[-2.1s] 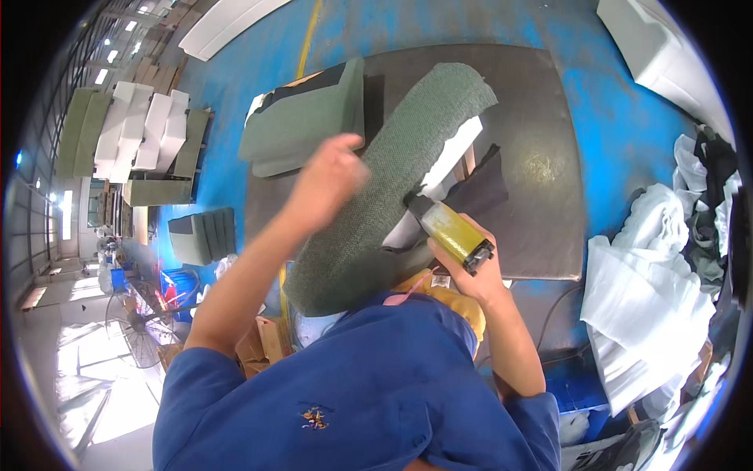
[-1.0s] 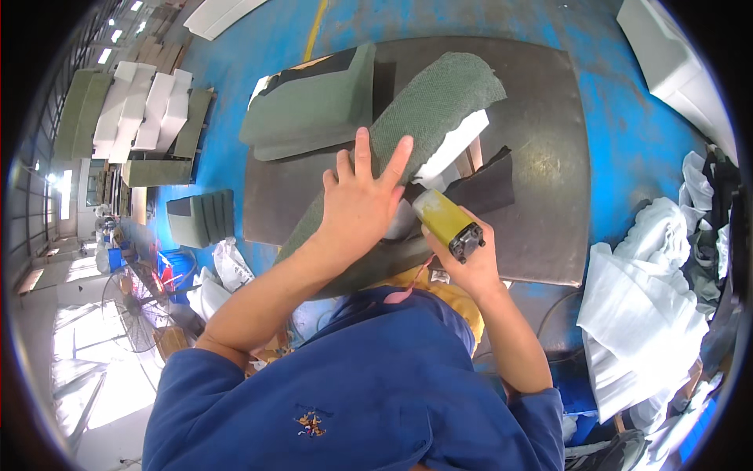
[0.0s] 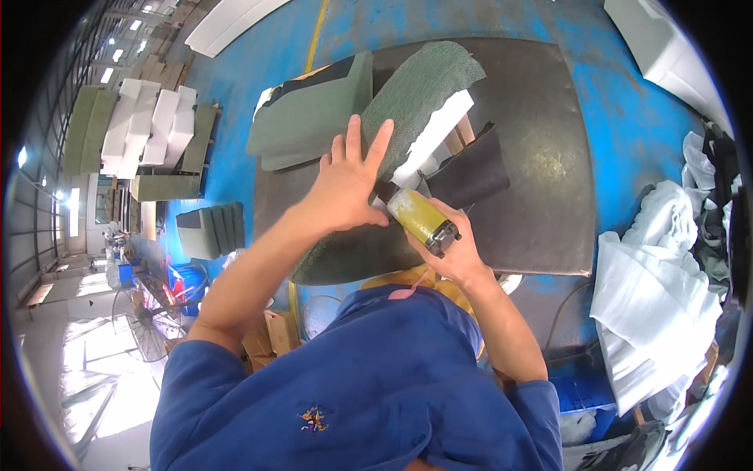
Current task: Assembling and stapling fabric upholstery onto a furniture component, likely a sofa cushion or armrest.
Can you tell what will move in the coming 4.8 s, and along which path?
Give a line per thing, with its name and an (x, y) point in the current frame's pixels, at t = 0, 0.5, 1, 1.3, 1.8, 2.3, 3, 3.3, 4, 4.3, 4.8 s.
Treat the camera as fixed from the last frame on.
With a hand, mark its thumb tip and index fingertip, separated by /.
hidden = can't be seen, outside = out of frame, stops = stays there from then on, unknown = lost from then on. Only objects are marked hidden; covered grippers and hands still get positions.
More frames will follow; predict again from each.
green fabric-covered armrest panel: (394, 167) (397, 178) (384, 176) (387, 173) (393, 173) (385, 175) (387, 175) (389, 159) (415, 157) (402, 192) (377, 219)
yellow pneumatic staple gun: (419, 218) (462, 210) (442, 217) (435, 223) (425, 236) (425, 228) (510, 215) (536, 243) (530, 236) stops
left hand: (376, 196)/(375, 116) (357, 182)/(378, 195) (361, 189)/(361, 149) (372, 204)/(369, 153) (369, 218)/(361, 152) (361, 219)/(340, 168) (374, 233)/(333, 170) (401, 187)/(350, 134) (409, 197)/(355, 138) (413, 219)/(351, 181) (308, 174)/(289, 160)
right hand: (410, 233)/(410, 207) (441, 235)/(442, 220) (427, 238)/(427, 222) (420, 234)/(423, 221) (411, 246)/(409, 224) (409, 248)/(408, 221) (501, 237)/(508, 222) (540, 263)/(546, 245) (544, 228)/(542, 224) (502, 117)/(492, 116) (417, 210)/(420, 200)

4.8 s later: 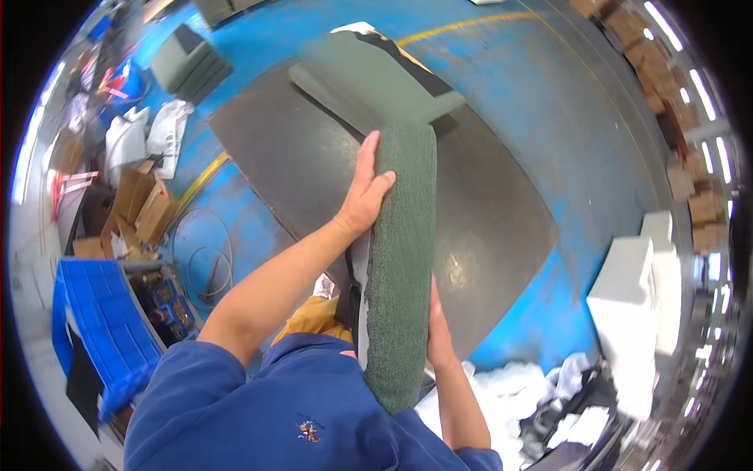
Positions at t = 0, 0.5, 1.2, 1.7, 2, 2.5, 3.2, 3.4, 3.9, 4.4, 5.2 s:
green fabric-covered armrest panel: (398, 265) (378, 260) (389, 250) (404, 267) (402, 266) (431, 262) (415, 296) (420, 299) (425, 276) (423, 280) (389, 278)
left hand: (388, 176)/(379, 138) (384, 130)/(389, 127) (379, 137)/(393, 136) (392, 132)/(411, 133) (390, 128)/(403, 130) (415, 144)/(422, 146) (426, 347)/(445, 326) (413, 360)/(437, 337) (409, 353)/(442, 336) (386, 341)/(416, 331) (344, 387)/(359, 349)
right hand: (434, 293)/(426, 274) (420, 237)/(415, 229) (389, 139)/(398, 121) (358, 189)/(394, 142) (415, 179)/(424, 153) (408, 368)/(473, 346) (402, 385)/(387, 383) (414, 364)/(396, 367) (406, 346)/(394, 335) (379, 336)/(365, 333) (402, 317)/(422, 327)

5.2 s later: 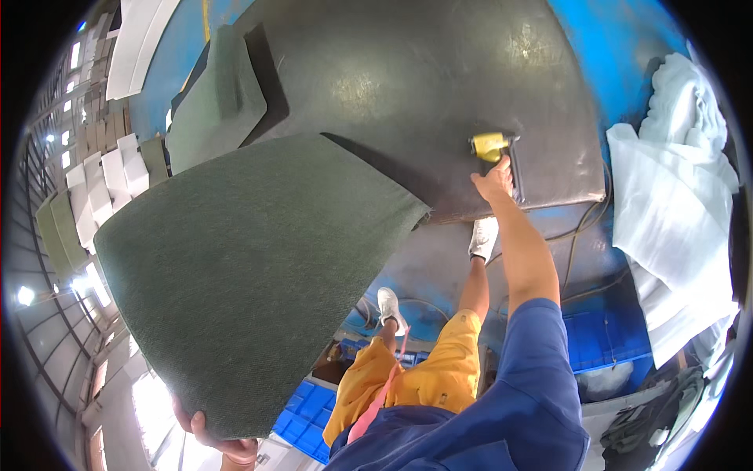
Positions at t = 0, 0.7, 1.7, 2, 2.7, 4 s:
green fabric-covered armrest panel: (247, 271) (183, 343) (183, 346) (185, 352) (160, 316) (170, 269)
yellow pneumatic staple gun: (495, 155) outside (318, 425) (315, 424) (512, 361) (511, 125)
left hand: (247, 440)/(195, 415) (260, 353)/(202, 349) (247, 361)/(206, 358) (239, 365)/(203, 361) (279, 390)/(236, 389) (148, 250)/(116, 256)
right hand: (471, 174)/(506, 154) (365, 408)/(367, 384) (324, 389)/(318, 374) (318, 392)/(316, 378) (515, 350)/(528, 346) (318, 130)/(327, 119)

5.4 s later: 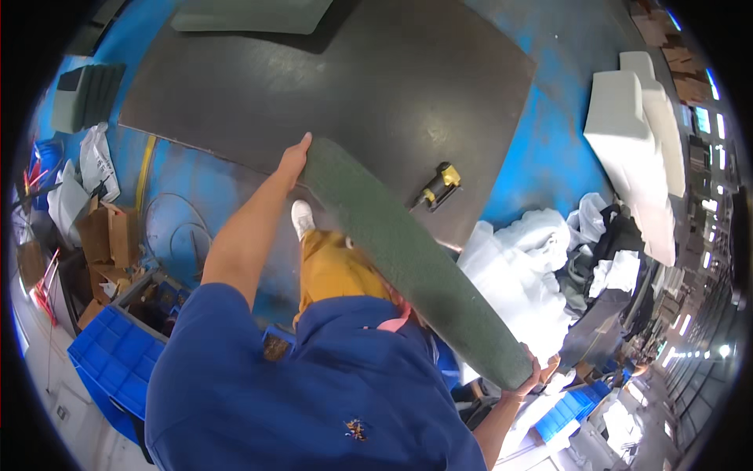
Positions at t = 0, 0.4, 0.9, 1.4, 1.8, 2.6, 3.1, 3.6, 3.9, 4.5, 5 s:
green fabric-covered armrest panel: (412, 261) (358, 212) (299, 173) (251, 201) (282, 203) (251, 204) (273, 199) (273, 200) (271, 206) (260, 215) (270, 211)
left hand: (317, 131)/(320, 140) (197, 145)/(203, 151) (191, 207)/(204, 203) (212, 211)/(222, 201) (245, 230)/(251, 218) (254, 219)/(249, 218) (262, 214)/(258, 207) (273, 219)/(279, 217) (270, 226)/(265, 221) (259, 233)/(254, 222) (270, 237)/(266, 232)
right hand: (541, 363)/(529, 346) (522, 256)/(505, 248) (423, 119)/(434, 126) (214, 202)/(232, 175) (235, 218)/(246, 205) (246, 214)/(249, 202) (247, 207)/(253, 201) (257, 212)/(259, 210) (258, 228)/(259, 221) (251, 224)/(250, 223) (273, 213)/(270, 211)

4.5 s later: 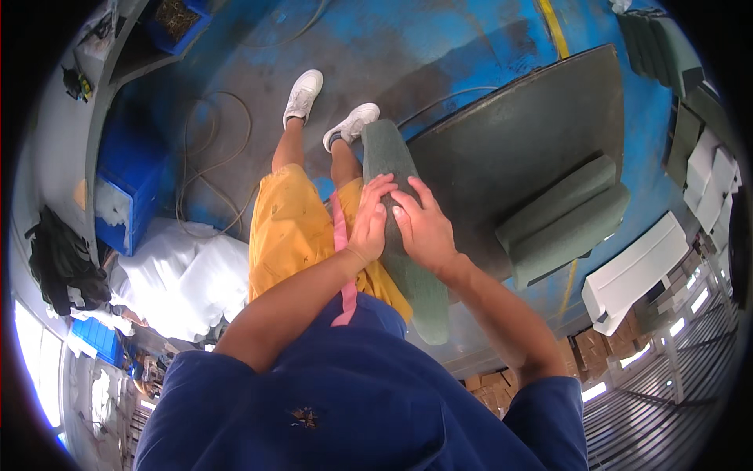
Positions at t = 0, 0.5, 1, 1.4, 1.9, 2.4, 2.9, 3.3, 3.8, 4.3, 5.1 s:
green fabric-covered armrest panel: (402, 233) (390, 218) (375, 213) (375, 214) (383, 231) (403, 233) (408, 234) (403, 245) (407, 241) (420, 244) (403, 237)
left hand: (381, 205)/(394, 187) (372, 227)/(375, 201) (329, 241)/(346, 228) (335, 243)/(350, 231) (348, 179)/(350, 172) (383, 146)/(380, 154) (375, 136)/(378, 150) (374, 132)/(374, 146) (406, 179)/(407, 163) (397, 247)/(408, 210) (457, 170)/(448, 161)
right hand: (399, 210)/(398, 191) (384, 185)/(384, 165) (382, 120)/(380, 136) (366, 127)/(372, 133) (364, 127)/(369, 131) (389, 135)/(399, 143) (383, 137)/(392, 146) (379, 133)/(386, 140) (384, 128)/(392, 135) (472, 235)/(467, 237) (439, 287)/(459, 293)

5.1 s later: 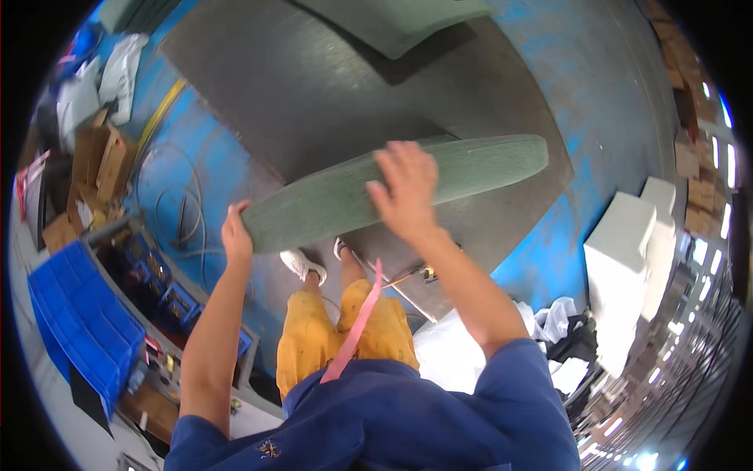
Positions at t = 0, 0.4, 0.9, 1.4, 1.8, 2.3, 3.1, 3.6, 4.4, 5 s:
green fabric-covered armrest panel: (388, 191) (407, 195) (398, 202) (332, 167) (344, 166) (344, 166) (341, 149) (329, 131) (334, 125) (337, 125)
left hand: (236, 206)/(247, 200) (326, 228)/(318, 210) (236, 199)/(246, 211) (289, 163)/(289, 142) (228, 332)/(223, 326) (241, 270)/(240, 264) (320, 227)/(329, 203) (317, 202)/(314, 200) (317, 185)/(318, 183) (316, 200)/(310, 206)
right hand: (381, 185)/(393, 152) (537, 154)/(549, 158) (555, 185)/(545, 205) (405, 241)/(425, 237) (331, 368)/(335, 372) (349, 353)/(347, 355) (328, 236)/(355, 222) (339, 231)/(354, 212) (322, 193)/(327, 189) (319, 197)/(327, 202)

